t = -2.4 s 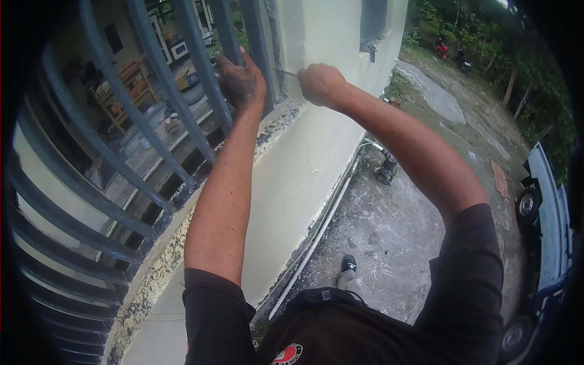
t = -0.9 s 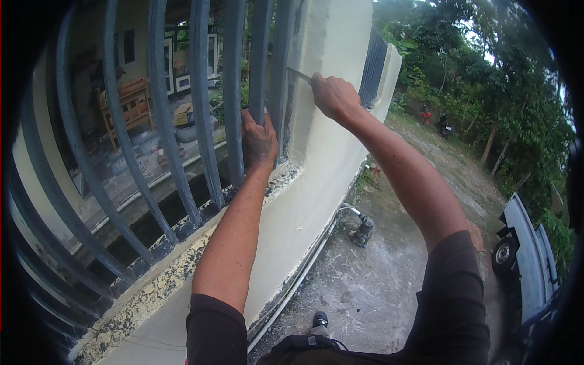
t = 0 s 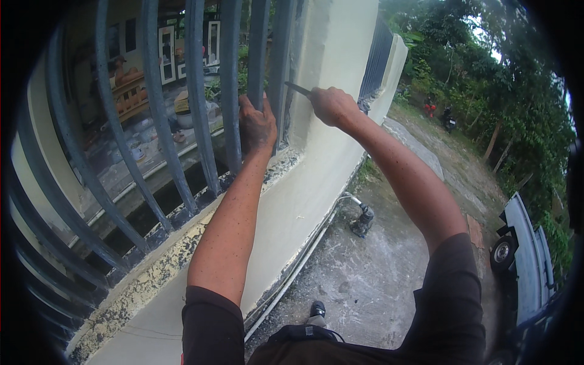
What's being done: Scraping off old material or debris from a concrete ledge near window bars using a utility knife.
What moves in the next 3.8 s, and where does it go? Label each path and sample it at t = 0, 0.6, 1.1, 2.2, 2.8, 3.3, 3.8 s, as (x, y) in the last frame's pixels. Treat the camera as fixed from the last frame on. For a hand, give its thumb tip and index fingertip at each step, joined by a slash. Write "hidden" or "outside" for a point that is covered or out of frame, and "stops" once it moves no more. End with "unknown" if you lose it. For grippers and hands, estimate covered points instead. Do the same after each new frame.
white-handled knife: (303, 91) (297, 124) (295, 136) (287, 144) (284, 151) (284, 153) (287, 148)
right hand: (313, 98)/(318, 100) (307, 132)/(313, 133) (305, 146)/(309, 146) (301, 156)/(302, 155) (297, 163)/(298, 164) stops

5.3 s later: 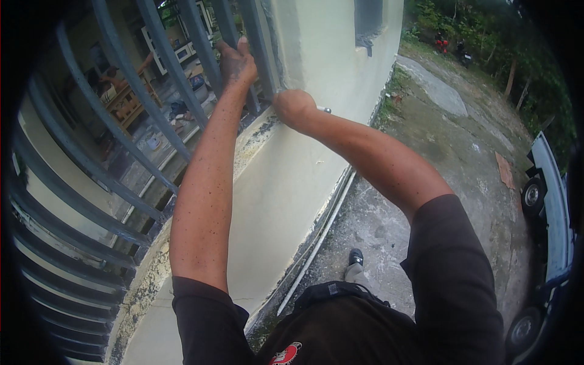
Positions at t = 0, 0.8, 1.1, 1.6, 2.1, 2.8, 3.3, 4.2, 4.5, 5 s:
white-handled knife: (321, 109) (334, 108) (337, 113) (280, 102) (283, 130) (243, 140) (241, 131) hidden hidden (229, 144)
left hand: (242, 41)/(228, 47) (246, 38)/(229, 43) (244, 39)/(224, 43) (246, 35)/(216, 36) (244, 48)/(209, 51) (158, 83)/(123, 71) (159, 65)/(154, 78) (158, 65)/(152, 78) (155, 63)/(145, 75) (152, 70)/(147, 83)
right hand: (283, 106)/(286, 109) (289, 106)/(292, 109) (291, 110)/(291, 111) (284, 113)/(288, 118) (286, 133)/(291, 137) (260, 141)/(261, 138) (256, 139)/(260, 138) (253, 122)/(259, 122) (254, 133)/(258, 133) (251, 153)/(255, 155)

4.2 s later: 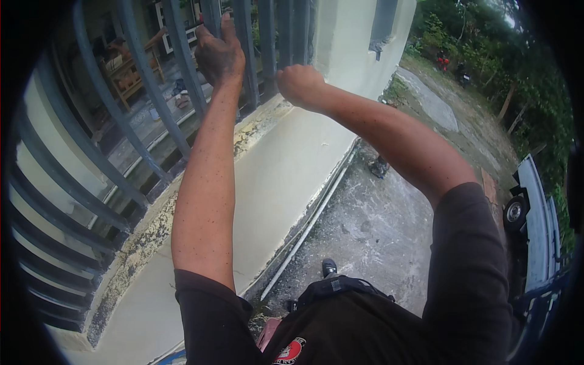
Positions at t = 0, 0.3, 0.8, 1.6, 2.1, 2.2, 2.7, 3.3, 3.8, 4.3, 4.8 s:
white-handled knife: hidden hidden (266, 101) hidden hidden hidden (265, 116) (239, 126) (232, 134) (235, 125) (233, 116)
left hand: (228, 17)/(211, 28) (231, 13)/(206, 24) (222, 19)/(206, 31) (236, 19)/(213, 29) (233, 19)/(205, 23) (230, 23)/(205, 28) (227, 23)/(208, 35) (202, 36)/(184, 13) (191, 40)/(185, 53) (205, 38)/(193, 48) (208, 45)/(188, 40)
right hand: (287, 88)/(289, 91) (285, 98)/(286, 100) (285, 111)/(285, 115) (270, 111)/(273, 113) (268, 111)/(273, 113) (266, 121)/(271, 122) (277, 126)/(278, 119) (259, 135)/(252, 129) (252, 137)/(254, 137) (253, 130)/(257, 131) (248, 133)/(253, 135)

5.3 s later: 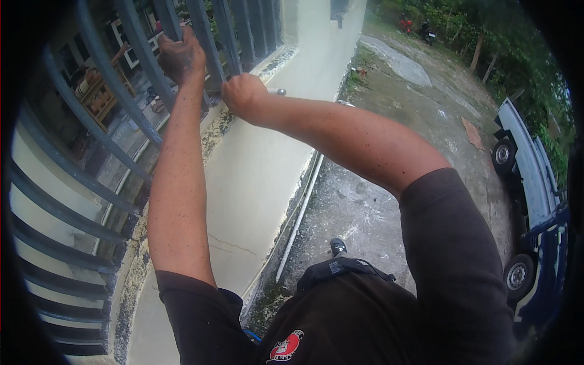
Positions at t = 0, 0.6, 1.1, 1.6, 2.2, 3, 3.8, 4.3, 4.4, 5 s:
white-handled knife: (275, 92) (219, 102) (239, 111) (253, 91) (251, 112) (236, 120) (222, 115) (211, 111) (209, 109) (206, 118)
left hand: (186, 26)/(177, 36) (180, 30)/(171, 43) (179, 24)/(169, 36) (177, 27)/(171, 40) (174, 28)/(164, 41) (165, 33)/(159, 45) (152, 24)/(120, 19) (157, 28)/(144, 46) (158, 27)/(145, 44) (158, 21)/(136, 34)
right hand: (233, 99)/(237, 102) (236, 108)/(242, 115) (239, 117)/(241, 121) (235, 92)/(245, 101) (228, 114)/(235, 115) (258, 122)/(251, 122) (227, 112)/(229, 109) (226, 115)/(230, 122) (225, 113)/(229, 121) (228, 121)/(233, 120)

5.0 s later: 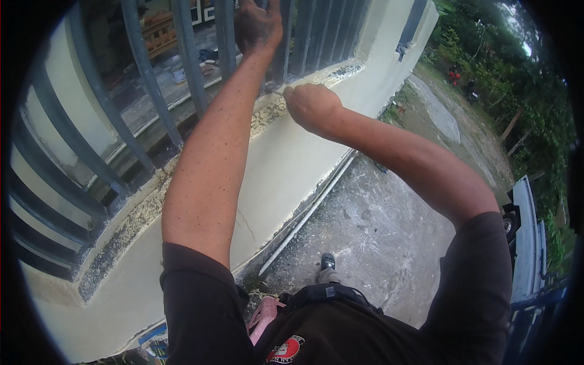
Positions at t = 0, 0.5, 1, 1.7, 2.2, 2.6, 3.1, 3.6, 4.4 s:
white-handled knife: (278, 92) hidden hidden (297, 102) (299, 118) (276, 92) hidden hidden (276, 123)
left hand: outside outside outside outside outside (275, 23)/outside (239, 5)/(221, 12) (244, 6)/outside (234, 17)/(208, 9)
right hand: (298, 103)/(301, 105) (292, 96)/(294, 96) (287, 102)/(290, 103) (285, 101)/(286, 107) (285, 118)/(292, 129) (290, 104)/(287, 100) (268, 115)/(270, 117) (269, 103)/(273, 104) (258, 126)/(258, 131)

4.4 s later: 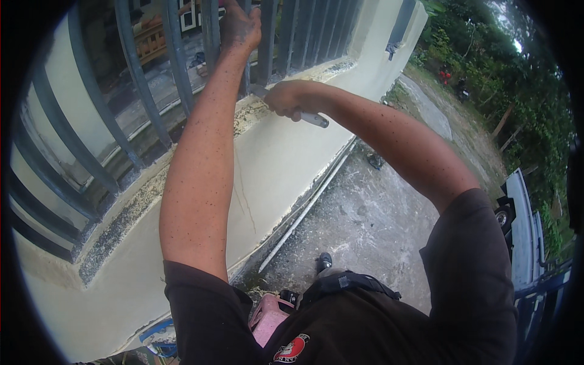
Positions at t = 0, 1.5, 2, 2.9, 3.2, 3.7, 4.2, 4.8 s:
white-handled knife: (287, 107) (307, 107) (292, 114) (285, 134) (281, 135) (287, 122) (299, 114) (294, 104)
left hand: (251, 11)/(227, 3) (291, 106)/(271, 112) (310, 114)/(316, 122) (282, 126)/(297, 132) (274, 127)/(293, 129) (280, 135)/(291, 131) (297, 113)/(278, 106) (299, 107)/(277, 97)
right hand: (271, 109)/(270, 113) (300, 98)/(302, 105) (280, 106)/(283, 110) (248, 116)/(257, 128) (243, 117)/(249, 124) (296, 127)/(289, 123) (308, 124)/(298, 106) (303, 114)/(294, 101)

